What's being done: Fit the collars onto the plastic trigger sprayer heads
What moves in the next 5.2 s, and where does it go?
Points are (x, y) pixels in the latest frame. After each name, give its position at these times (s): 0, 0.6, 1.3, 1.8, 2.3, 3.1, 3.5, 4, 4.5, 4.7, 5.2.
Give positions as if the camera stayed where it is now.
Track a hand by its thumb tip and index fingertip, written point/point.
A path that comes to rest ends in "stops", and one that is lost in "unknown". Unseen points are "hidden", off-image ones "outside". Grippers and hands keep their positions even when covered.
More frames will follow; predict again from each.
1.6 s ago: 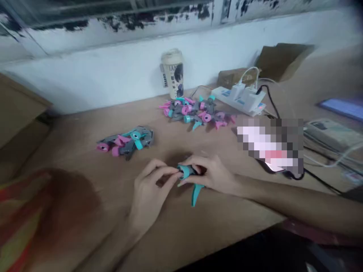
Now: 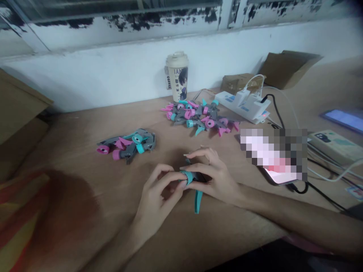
teal and grey trigger sprayer head: (195, 183) (183, 165) (150, 132) (161, 132) stops
pink and grey trigger sprayer head: hidden hidden hidden hidden hidden (193, 178) (195, 189) (196, 186) (196, 188) (196, 186) (195, 182)
left hand: (182, 184)/(186, 182) (168, 177)/(170, 171) (141, 162)/(138, 156) (147, 160)/(142, 155) (152, 160)/(145, 154) (180, 182)/(180, 171) (183, 189)/(181, 180) (184, 188)/(184, 181) (185, 188)/(184, 182) (183, 185)/(182, 179) (177, 181)/(180, 182)
right hand: (186, 185)/(183, 173) (172, 172)/(169, 162) (130, 139)/(140, 132) (187, 118)/(185, 116) unknown

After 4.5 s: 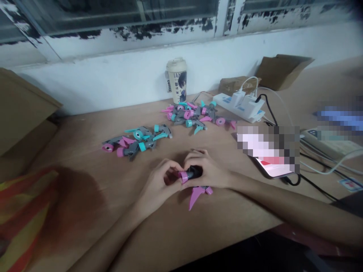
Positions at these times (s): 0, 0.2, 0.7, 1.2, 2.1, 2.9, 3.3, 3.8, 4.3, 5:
pink and grey trigger sprayer head: (194, 180) (194, 179) (193, 175) (192, 171) (193, 174) (192, 176) (193, 175) (192, 175) (190, 172) (154, 137)
left hand: (184, 180)/(183, 175) (183, 178)/(181, 173) (176, 174)/(179, 176) (169, 163)/(170, 170) (177, 171)/(177, 170) (177, 174)/(177, 174) (180, 173)/(179, 178) (179, 174)/(182, 171) (170, 170)/(174, 167) (168, 171)/(169, 173)
right hand: (183, 189)/(187, 176) (183, 187)/(188, 175) (181, 178)/(185, 169) (182, 176)/(181, 164) (183, 182)/(180, 165) (181, 184)/(179, 168) (182, 180)/(179, 165) (183, 183)/(179, 165) (184, 180)/(181, 162) (144, 137)/(148, 133)

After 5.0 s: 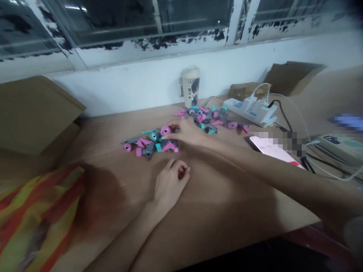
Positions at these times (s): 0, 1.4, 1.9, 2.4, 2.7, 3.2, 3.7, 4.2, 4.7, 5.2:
teal and grey trigger sprayer head: hidden (204, 134) (205, 171) (212, 179) (212, 178) (213, 178) (212, 178) (213, 179) (213, 175) (213, 167)
left hand: (186, 170)/(186, 172) (189, 166)/(188, 167) (193, 169)/(192, 162) (199, 179)/(201, 172) (201, 179)/(202, 171) (203, 180)/(202, 172) (205, 177)/(204, 171) (205, 178)/(204, 172) (206, 173)/(204, 167) (207, 161)/(207, 162)
right hand: (164, 137)/(166, 133) (202, 136)/(201, 132) (199, 176)/(197, 165) (204, 186)/(201, 174) (205, 185)/(202, 172) (206, 186)/(202, 175) (205, 183)/(204, 175) (206, 184)/(204, 175) (205, 179)/(202, 170) (208, 169)/(203, 158)

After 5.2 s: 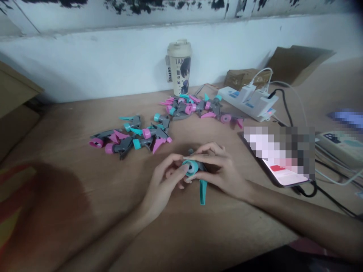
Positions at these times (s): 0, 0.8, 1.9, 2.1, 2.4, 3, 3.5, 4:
teal and grey trigger sprayer head: (196, 173) (200, 169) (200, 158) (200, 158) (202, 159) (201, 162) (201, 165) (202, 166)
left hand: (189, 166)/(190, 167) (197, 164)/(192, 162) (192, 162)/(195, 153) (193, 163)/(197, 153) (193, 165)/(196, 155) (187, 159)/(192, 158) (186, 164)/(191, 162) (181, 166)/(189, 165)
right hand: (191, 175)/(186, 161) (195, 168)/(190, 157) (195, 161)/(193, 147) (196, 160)/(193, 147) (196, 161)/(192, 148) (193, 165)/(190, 153) (192, 168)/(189, 156) (191, 172)/(189, 160)

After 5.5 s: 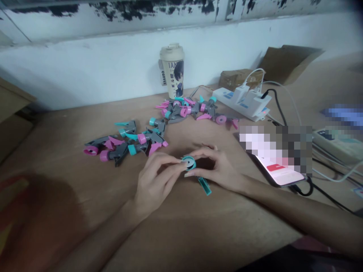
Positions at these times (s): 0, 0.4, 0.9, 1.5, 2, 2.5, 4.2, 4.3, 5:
bunch of pink, teal and grey sprayer heads: (125, 143) (125, 143) (125, 143) (125, 143) (125, 143) (125, 143) (125, 143) (128, 141) (109, 147)
left hand: (177, 168)/(188, 165) (180, 170)/(190, 166) (183, 170)/(187, 168) (186, 169)/(187, 170) (184, 167)/(185, 172) (185, 171)/(186, 171) unknown
right hand: (187, 178)/(187, 162) (188, 178)/(187, 164) (187, 182)/(187, 168) (187, 186)/(186, 170) (188, 185)/(188, 169) (188, 181)/(188, 165) (190, 163)/(190, 147) (189, 163)/(190, 148) (190, 163)/(190, 155)

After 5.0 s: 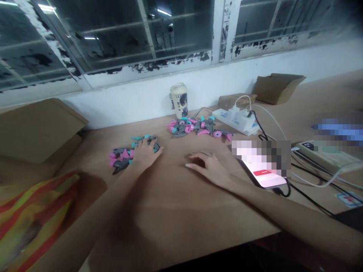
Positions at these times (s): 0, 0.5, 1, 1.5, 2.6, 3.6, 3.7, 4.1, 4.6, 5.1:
pink and grey trigger sprayer head: hidden hidden (178, 124) (185, 123) (197, 155) (194, 151) (195, 153) (193, 156) (191, 174) (193, 170)
bunch of pink, teal and grey sprayer heads: (133, 153) (126, 154) (130, 153) stops
bunch of pink, teal and grey sprayer heads: (196, 128) (196, 128) (196, 128) (196, 128) (194, 125) (189, 135) (189, 135) (187, 137) (191, 138) (191, 138)
left hand: (161, 148)/(157, 140) (155, 147)/(148, 137) (187, 132)/(189, 125) (191, 127)/(187, 120) unknown
right hand: (189, 165)/(190, 160) (189, 168)/(189, 161) (188, 167)/(189, 160) (190, 161)/(196, 145) (192, 127)/(195, 116) (198, 122)/(197, 123) (199, 119)/(198, 123) (201, 119)/(195, 126) (182, 190)/(184, 171) (184, 177)/(182, 168)

